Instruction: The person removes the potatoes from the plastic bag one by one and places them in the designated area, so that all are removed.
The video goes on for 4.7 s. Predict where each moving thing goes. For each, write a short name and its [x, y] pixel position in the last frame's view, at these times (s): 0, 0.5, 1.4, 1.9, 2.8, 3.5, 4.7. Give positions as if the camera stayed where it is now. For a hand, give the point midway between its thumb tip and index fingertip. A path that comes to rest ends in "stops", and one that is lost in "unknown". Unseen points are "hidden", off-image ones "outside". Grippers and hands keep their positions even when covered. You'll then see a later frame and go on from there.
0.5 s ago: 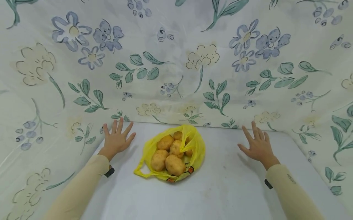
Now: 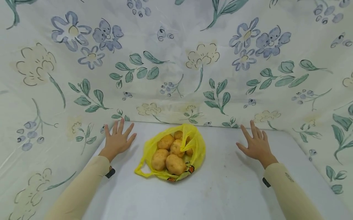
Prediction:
right hand: [229, 134] [229, 134] [213, 131] [189, 137] [167, 153] [159, 161] [161, 165]

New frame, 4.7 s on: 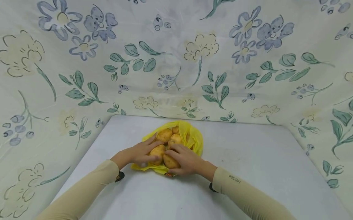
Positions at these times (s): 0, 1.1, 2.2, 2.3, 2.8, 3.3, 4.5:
yellow-brown potato: [172, 159] [175, 164] [173, 167] [173, 167] [173, 166] [175, 152] [199, 123]
right hand: [157, 161] [162, 165] [159, 168] [159, 168] [158, 168] [160, 153] [184, 123]

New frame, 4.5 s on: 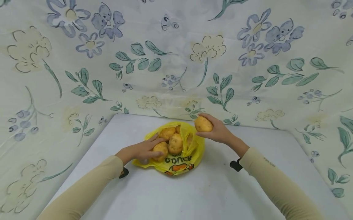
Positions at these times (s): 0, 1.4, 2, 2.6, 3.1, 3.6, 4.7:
yellow-brown potato: [204, 125] [217, 126] [217, 131] stops
right hand: [188, 124] [203, 124] [206, 129] stops

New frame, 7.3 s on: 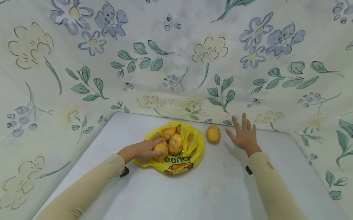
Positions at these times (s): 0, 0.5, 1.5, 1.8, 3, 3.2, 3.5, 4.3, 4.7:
left hand: [158, 146] [157, 145] [157, 145] [155, 146] [148, 153] [148, 153] unknown
right hand: [220, 123] [213, 122] [186, 127] [180, 131] [157, 144] [155, 146] [153, 146] [147, 151] [144, 152]

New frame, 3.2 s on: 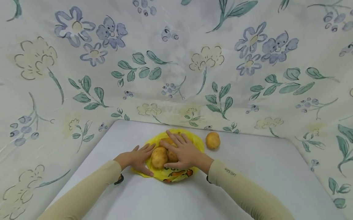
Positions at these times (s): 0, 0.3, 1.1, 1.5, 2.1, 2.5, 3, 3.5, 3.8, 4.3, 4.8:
yellow-brown potato: [159, 158] [159, 158] [159, 158] [159, 158] [158, 162] [157, 163] [156, 163] [156, 163] [156, 160] [159, 153] [166, 146]
right hand: [154, 153] [152, 153] [146, 157] [143, 159] [143, 160] [143, 162] [143, 164] [142, 164] [142, 160] [145, 152] [152, 146]

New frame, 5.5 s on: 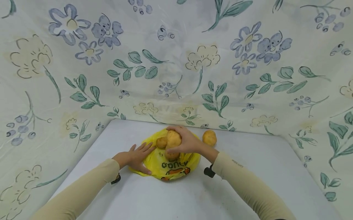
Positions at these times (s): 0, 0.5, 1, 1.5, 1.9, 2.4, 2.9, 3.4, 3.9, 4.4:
yellow-brown potato: [173, 139] [181, 135] [190, 131] [196, 130] [202, 127] [211, 126] [217, 127] [222, 128] [225, 129] [226, 132]
right hand: [158, 139] [166, 135] [173, 131] [180, 130] [186, 127] [195, 125] [201, 126] [206, 126] [210, 127] [211, 131]

